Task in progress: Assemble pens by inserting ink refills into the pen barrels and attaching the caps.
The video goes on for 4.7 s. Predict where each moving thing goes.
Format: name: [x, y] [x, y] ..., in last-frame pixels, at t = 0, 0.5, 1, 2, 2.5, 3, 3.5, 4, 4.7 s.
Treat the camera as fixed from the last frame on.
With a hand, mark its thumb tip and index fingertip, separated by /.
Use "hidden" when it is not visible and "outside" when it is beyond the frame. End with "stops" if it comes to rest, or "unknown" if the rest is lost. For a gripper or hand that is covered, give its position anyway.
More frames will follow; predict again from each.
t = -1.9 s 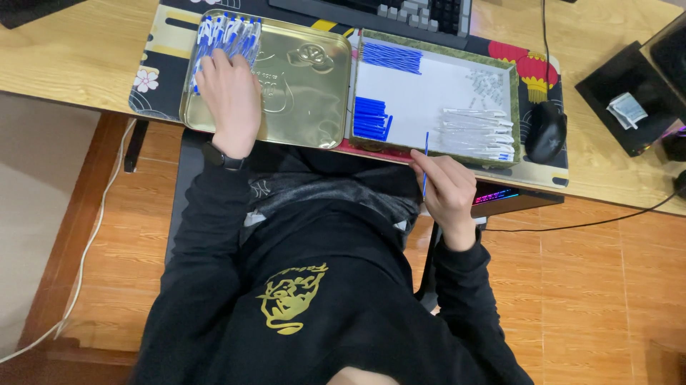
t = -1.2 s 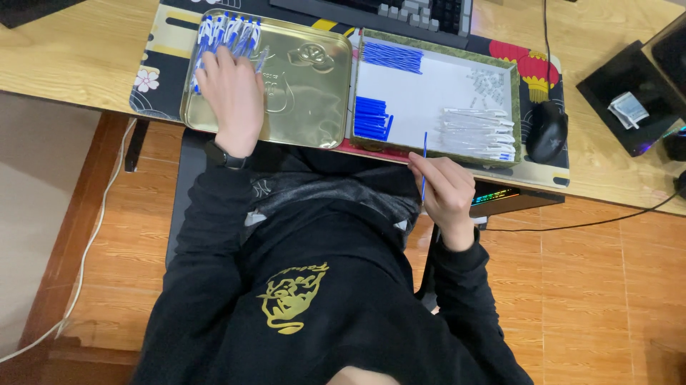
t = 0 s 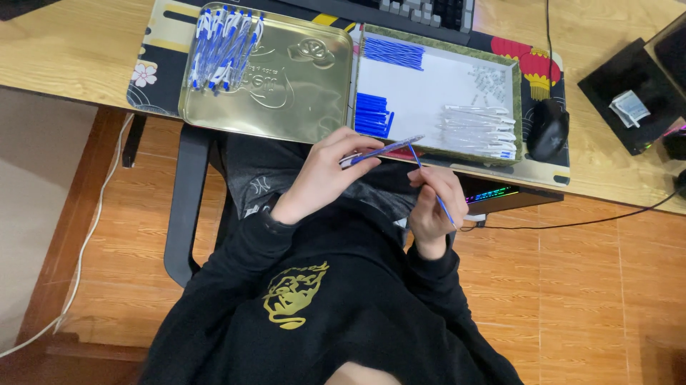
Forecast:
thin blue ink refill: [431, 183] [421, 183] [415, 196] [419, 181] [418, 180] [438, 184] [435, 185] [427, 179] [477, 71]
clear pen barrel with white clip: [381, 152] [368, 157] [374, 158] [374, 165] [384, 168] [388, 173] [372, 165] [369, 152] [335, 130]
blue pen plunger cap: hidden [340, 135] [356, 143] [365, 146] [398, 165] [406, 172] [402, 171] [402, 161] [455, 72]
left hand: [378, 160]/[384, 141] [368, 158]/[371, 137] [376, 161]/[378, 146] [381, 165]/[380, 154] [389, 173]/[386, 161] [393, 178]/[394, 169] [392, 178]/[394, 167] [382, 160]/[387, 154] [342, 135]/[351, 131]
right hand: [425, 183]/[419, 166] [416, 184]/[405, 166] [400, 183]/[389, 172] [408, 169]/[390, 164] [391, 165]/[391, 156] [421, 163]/[414, 161] [418, 163]/[411, 161] [400, 159]/[399, 151] [456, 77]/[457, 74]

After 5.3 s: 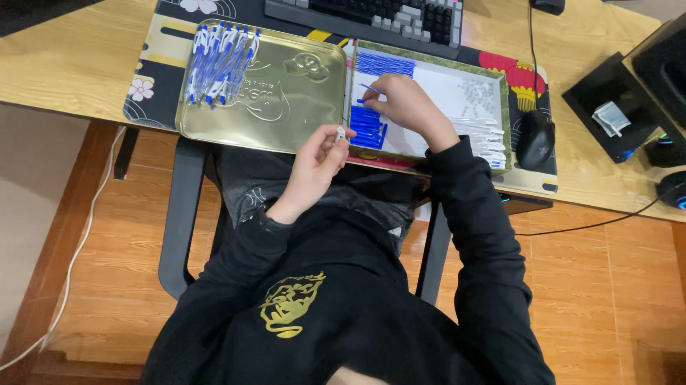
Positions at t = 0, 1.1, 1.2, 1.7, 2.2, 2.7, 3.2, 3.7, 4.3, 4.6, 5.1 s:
thin blue ink refill: [375, 92] [523, 127] [524, 129] [525, 131] [539, 128] [531, 130] [579, 147] [519, 155] [447, 164] [489, 137] [440, 136]
clear pen barrel with white clip: [340, 136] [345, 138] [345, 138] [346, 137] [329, 160] [331, 162] [340, 170] [343, 177] [408, 150] [445, 116] [416, 105]
thin blue ink refill: hidden hidden hidden hidden hidden hidden hidden hidden [400, 157] [397, 159] [387, 150]
left hand: [344, 141]/[353, 134] [348, 142]/[362, 142] [347, 141]/[362, 142] [348, 141]/[362, 143] [331, 136]/[334, 170] [334, 138]/[336, 165] [321, 145]/[326, 152] [319, 164]/[337, 155] [382, 183]/[383, 181] [385, 179]/[386, 179] [381, 172]/[381, 177]
right hand: [366, 105]/[366, 101] [526, 119]/[536, 109] [527, 124]/[536, 114] [530, 127]/[537, 115] [546, 124]/[549, 115] [529, 128]/[541, 119] [596, 132]/[592, 116] [369, 199]/[360, 187] [408, 150]/[409, 142] [441, 111]/[439, 109] [397, 124]/[398, 134]

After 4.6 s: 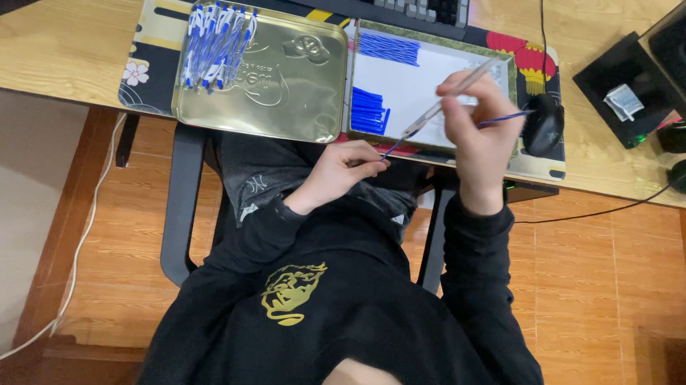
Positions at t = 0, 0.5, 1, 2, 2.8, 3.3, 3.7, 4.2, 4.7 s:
thin blue ink refill: [495, 121] [442, 120] [479, 62] [406, 93] hidden hidden [480, 51] [506, 101] [534, 85]
clear pen barrel with white clip: [448, 98] [417, 87] [469, 49] [388, 71] hidden hidden [467, 47] [478, 107] [470, 100]
thin blue ink refill: [398, 144] [387, 136] [399, 128] [378, 77] [376, 40] [376, 41] hidden hidden hidden
left hand: [385, 166]/[386, 165] [381, 159]/[381, 164] [386, 163]/[379, 173] [369, 142]/[381, 132] [363, 139]/[375, 128] [363, 139]/[376, 132] [367, 141]/[378, 135] stops
right hand: [444, 93]/[442, 91] [397, 107]/[399, 118] [462, 68]/[472, 75] [380, 92]/[375, 79] [387, 41]/[399, 44] [390, 40]/[402, 43] [470, 66]/[476, 46] [491, 116]/[493, 115] [526, 90]/[519, 97]

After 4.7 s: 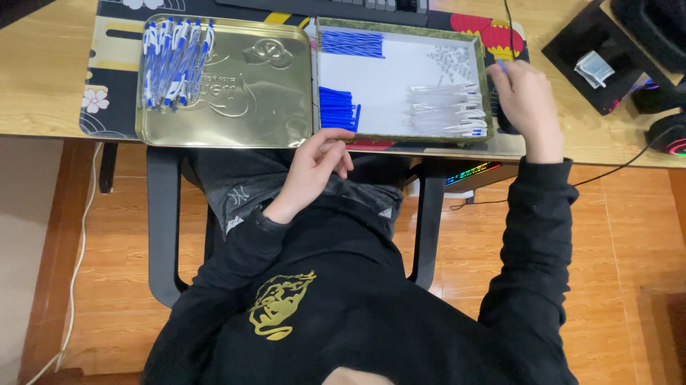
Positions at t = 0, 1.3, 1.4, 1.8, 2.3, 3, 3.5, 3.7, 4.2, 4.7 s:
thin blue ink refill: [502, 66] [538, 80] [536, 82] [545, 90] [483, 119] [391, 144] [388, 142] [382, 143] [380, 156] [365, 167]
clear pen barrel with white clip: hidden hidden hidden [219, 57] [362, 124] [347, 142] [346, 144] [344, 141] [339, 144] [335, 133]
blue pen plunger cap: hidden hidden hidden [233, 32] [391, 105] [358, 121] [356, 128] [351, 125] hidden hidden
left hand: [343, 145]/[355, 137] [210, 72]/[207, 71] [215, 73]/[209, 74] [200, 76]/[208, 71] [331, 142]/[340, 122] [348, 144]/[354, 134] [347, 153]/[348, 133] [343, 150]/[344, 130] [340, 138]/[339, 122] [335, 134]/[331, 123]
right hand: [494, 71]/[489, 79] [533, 75]/[522, 72] [531, 78]/[523, 75] [543, 82]/[529, 78] [475, 115]/[451, 99] [384, 135]/[359, 131] [388, 133]/[363, 148] [376, 137]/[355, 146] [355, 145]/[347, 141] [343, 146]/[337, 138]

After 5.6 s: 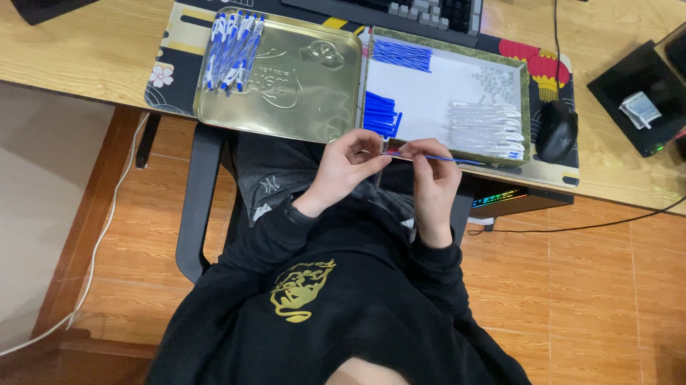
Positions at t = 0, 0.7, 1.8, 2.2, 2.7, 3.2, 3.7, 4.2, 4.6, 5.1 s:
thin blue ink refill: [427, 156] [424, 174] [461, 176] [442, 174] [433, 176] [435, 177] [442, 177] [452, 130] [399, 77] [390, 81]
clear pen barrel with white clip: [383, 149] [387, 161] [399, 176] [379, 162] [377, 167] [372, 167] [368, 157] [344, 137] [327, 130] [329, 132]
blue pen plunger cap: hidden [397, 153] [430, 160] [408, 163] [404, 161] [402, 163] [406, 156] [410, 112] [376, 87] [375, 97]
left hand: [390, 161]/[384, 142] [393, 168]/[384, 160] [401, 185]/[411, 172] [398, 170]/[403, 165] [393, 170]/[394, 169] [391, 166]/[394, 163] [391, 160]/[397, 155] [369, 142]/[372, 123] [351, 128]/[357, 117] [354, 131]/[358, 119]
right hand: [415, 149]/[406, 145] [392, 154]/[393, 146] [442, 149]/[433, 145] [417, 150]/[412, 147] [409, 151]/[409, 147] [407, 152]/[408, 150] [414, 152]/[416, 146] [413, 123]/[410, 114] [387, 86]/[386, 89] [373, 84]/[380, 95]

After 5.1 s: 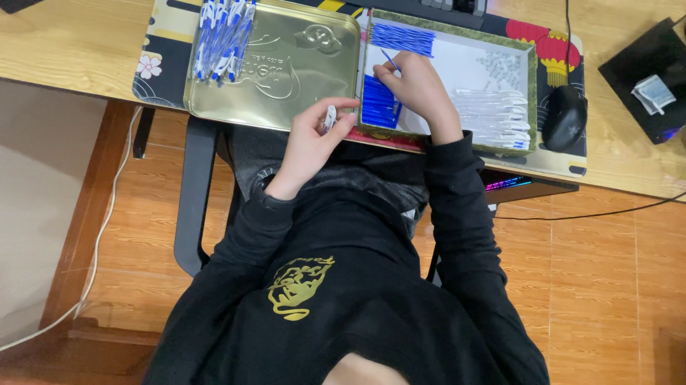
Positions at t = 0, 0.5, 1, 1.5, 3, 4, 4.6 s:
thin blue ink refill: [392, 62] [402, 57] [387, 132] [435, 135] [467, 103] [488, 56] [581, 67]
clear pen barrel with white clip: [329, 119] [331, 130] [330, 141] [351, 129] [445, 51] [477, 49] [492, 98]
left hand: [355, 117]/[359, 104] [342, 113]/[362, 115] [304, 102]/[346, 112] [302, 107]/[342, 101] [388, 146]/[389, 146] stops
right hand: [375, 66]/[383, 78] [384, 60]/[388, 72] [363, 132]/[357, 135] [383, 138]/[382, 121] [426, 81]/[414, 71] [480, 74]/[481, 84] [577, 81]/[575, 88]

